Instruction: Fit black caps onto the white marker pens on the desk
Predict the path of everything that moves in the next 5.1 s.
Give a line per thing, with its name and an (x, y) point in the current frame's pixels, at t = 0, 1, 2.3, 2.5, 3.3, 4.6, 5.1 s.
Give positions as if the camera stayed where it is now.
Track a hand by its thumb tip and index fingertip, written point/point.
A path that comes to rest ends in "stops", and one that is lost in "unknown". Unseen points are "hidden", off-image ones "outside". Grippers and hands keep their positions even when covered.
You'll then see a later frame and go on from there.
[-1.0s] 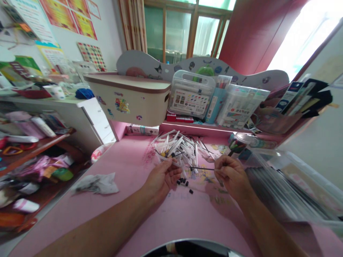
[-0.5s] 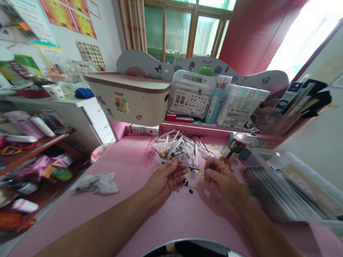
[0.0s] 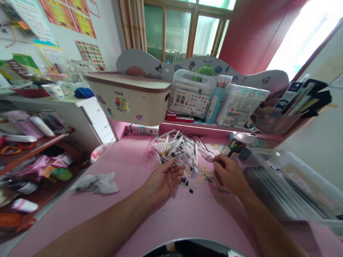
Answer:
white pen barrel: (171, 163) (174, 166) (177, 168) (178, 169) (177, 169) (168, 164) (167, 152)
left hand: (174, 160)/(177, 162) (181, 166)/(182, 164) (184, 171)/(186, 167) (185, 172)/(186, 167) (185, 171)/(187, 168) (174, 158)/(176, 165) (171, 156)/(175, 163)
right hand: (214, 163)/(213, 164) (198, 178)/(199, 177) (194, 174)/(195, 174) (196, 169)/(198, 181) (194, 173)/(195, 177) (212, 159)/(210, 161) (213, 172)/(208, 169)

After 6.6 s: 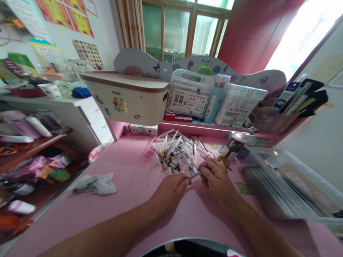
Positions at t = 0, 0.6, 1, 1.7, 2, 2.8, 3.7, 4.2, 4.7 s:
white pen barrel: (192, 177) (191, 178) (184, 183) (279, 170) hidden hidden hidden hidden hidden
left hand: (190, 181)/(193, 190) (188, 182)/(191, 188) (183, 189)/(188, 170) (184, 173)/(184, 161) (184, 174)/(185, 164) unknown
right hand: (200, 167)/(199, 173) (198, 172)/(199, 178) (191, 185)/(189, 187) (285, 174)/(284, 175) (283, 182)/(287, 186) (213, 192)/(207, 194) (199, 179)/(195, 175) (212, 166)/(207, 164) (209, 165)/(205, 165)

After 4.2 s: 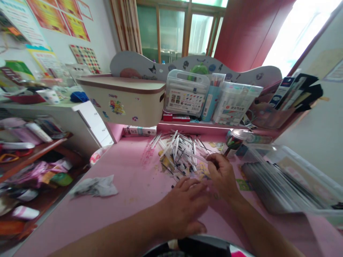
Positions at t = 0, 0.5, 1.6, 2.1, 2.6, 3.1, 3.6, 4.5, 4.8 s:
white pen barrel: hidden hidden hidden (175, 152) (192, 175) (180, 159) (168, 156) (170, 150) (169, 152)
left hand: (206, 227)/(210, 197) (187, 187)/(192, 170) (168, 153)/(167, 161) (177, 161)/(174, 169) (189, 187)/(184, 193) (184, 169)/(182, 173) (167, 153)/(172, 162) (168, 154)/(171, 162) (169, 156)/(172, 162)
right hand: (211, 164)/(206, 162) (208, 163)/(204, 163) (178, 202)/(177, 207) (200, 166)/(200, 169) (198, 169)/(197, 168) (199, 165)/(192, 162) (190, 177)/(190, 179) (194, 169)/(193, 173) (199, 162)/(199, 164)

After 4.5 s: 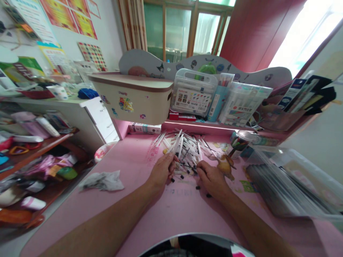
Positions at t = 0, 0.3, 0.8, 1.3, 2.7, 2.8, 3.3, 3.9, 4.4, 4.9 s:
white pen barrel: (175, 148) (175, 150) (190, 165) (191, 167) (193, 164) (194, 165) (196, 166) stops
thin black pen refill: hidden (206, 153) (230, 157) (222, 159) hidden hidden hidden hidden hidden hidden
left hand: (173, 152)/(177, 161) (175, 154)/(177, 160) (188, 169)/(189, 173) (187, 170)/(191, 173) (188, 170)/(192, 173) (188, 170)/(193, 172) (189, 172)/(194, 174) (188, 172)/(193, 173) (187, 172)/(193, 172) (187, 173)/(192, 170)
right hand: (198, 168)/(197, 172) (204, 161)/(204, 164) (217, 158)/(219, 158) (209, 161)/(211, 161) (204, 171)/(202, 171) (210, 162)/(208, 161) (210, 162)/(206, 158) (210, 163)/(207, 160) (210, 163)/(206, 162) (209, 161)/(211, 173)

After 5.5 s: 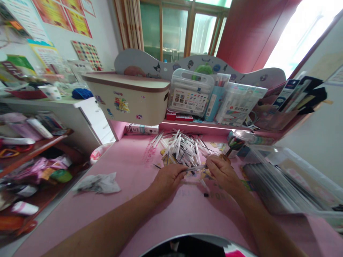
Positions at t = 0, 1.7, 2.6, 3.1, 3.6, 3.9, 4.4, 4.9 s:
white pen barrel: (193, 168) (187, 160) (181, 165) (181, 165) (180, 165) (179, 163) (185, 165) (288, 135)
left hand: (184, 173)/(189, 170) (182, 165)/(185, 164) (187, 165)/(183, 166) (188, 167)/(184, 167) (189, 169)/(186, 169) (189, 169)/(187, 169) (192, 175)/(193, 171) (188, 170)/(188, 167)

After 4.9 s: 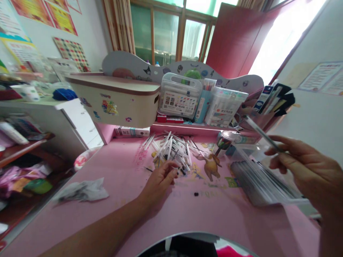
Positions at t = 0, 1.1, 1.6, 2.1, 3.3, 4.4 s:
left hand: (178, 171)/(179, 168) (171, 166)/(171, 164) (167, 160)/(167, 160) (167, 160)/(167, 160) (163, 157)/(164, 166) (157, 153)/(159, 160)

